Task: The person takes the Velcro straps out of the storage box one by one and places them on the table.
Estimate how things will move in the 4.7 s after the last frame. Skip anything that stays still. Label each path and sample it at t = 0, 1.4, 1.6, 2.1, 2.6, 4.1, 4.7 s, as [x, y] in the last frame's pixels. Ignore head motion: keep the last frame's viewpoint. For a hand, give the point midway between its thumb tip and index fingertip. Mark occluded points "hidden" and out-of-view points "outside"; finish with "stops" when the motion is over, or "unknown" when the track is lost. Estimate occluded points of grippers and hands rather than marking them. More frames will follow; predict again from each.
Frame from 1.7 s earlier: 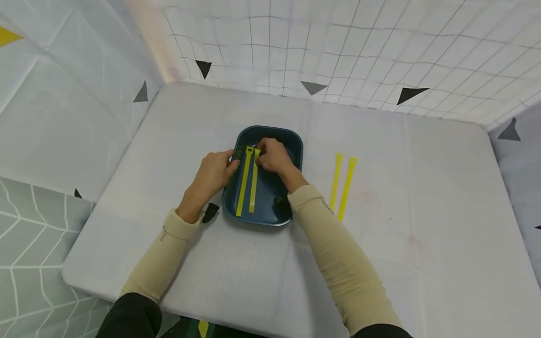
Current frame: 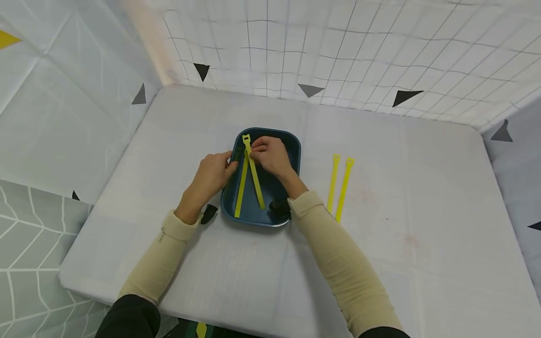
yellow Velcro strap: [254, 172] [259, 164] [262, 163] [272, 160] [288, 158] [308, 163] [316, 163]
right hand: [256, 151] [264, 145] [267, 144] [278, 141] [295, 138] [318, 142] [323, 141]

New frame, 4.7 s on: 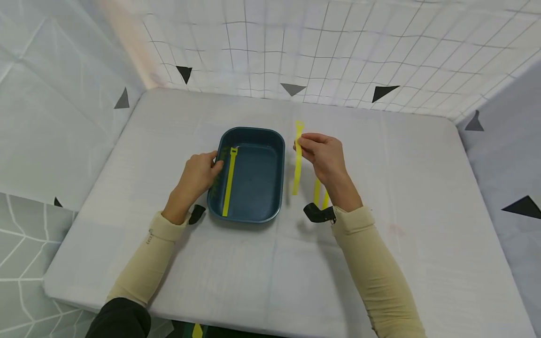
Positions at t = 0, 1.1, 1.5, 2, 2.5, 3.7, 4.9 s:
yellow Velcro strap: [298, 159] [306, 169] [311, 169] [324, 173] [333, 177] [347, 185] [342, 190]
right hand: [304, 137] [312, 149] [317, 151] [331, 153] [338, 157] [351, 163] [351, 168]

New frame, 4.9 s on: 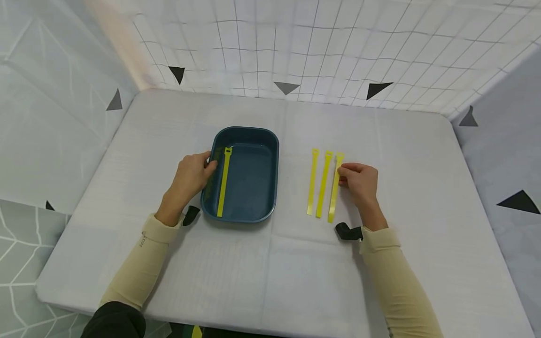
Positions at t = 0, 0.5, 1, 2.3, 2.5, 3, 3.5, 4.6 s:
right hand: [345, 166] [347, 168] [349, 168] [349, 159] [347, 156] [331, 145] [310, 143] [284, 138]

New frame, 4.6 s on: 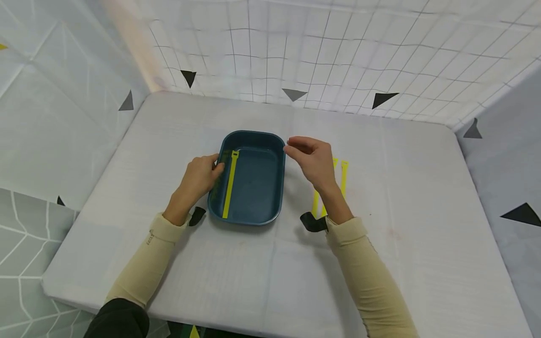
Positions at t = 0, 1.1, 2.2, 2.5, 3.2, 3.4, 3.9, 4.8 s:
right hand: [293, 143] [258, 135] [241, 148] [238, 153] stops

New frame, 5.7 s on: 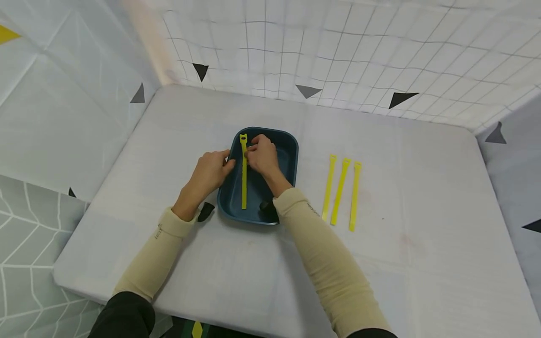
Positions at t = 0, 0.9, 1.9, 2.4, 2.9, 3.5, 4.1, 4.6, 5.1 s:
yellow Velcro strap: [244, 172] [240, 171] [246, 168] [250, 166] [258, 165] [266, 164] [277, 165] [283, 167] [290, 168]
right hand: [253, 148] [249, 149] [257, 146] [260, 143] [269, 141] [276, 141] [287, 140] [294, 141] [302, 143]

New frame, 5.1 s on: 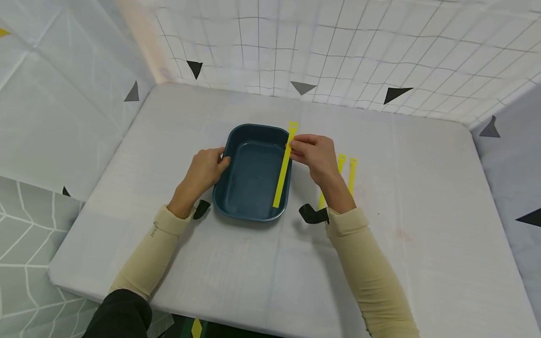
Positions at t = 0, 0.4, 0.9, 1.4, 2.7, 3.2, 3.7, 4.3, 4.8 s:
yellow Velcro strap: [285, 164] [293, 166] [306, 169] [312, 174] [333, 183] [344, 186] [356, 190] [362, 194] [364, 195]
right hand: [297, 140] [305, 141] [317, 146] [325, 151] [346, 162] [356, 165] [369, 168] [375, 171] [377, 172]

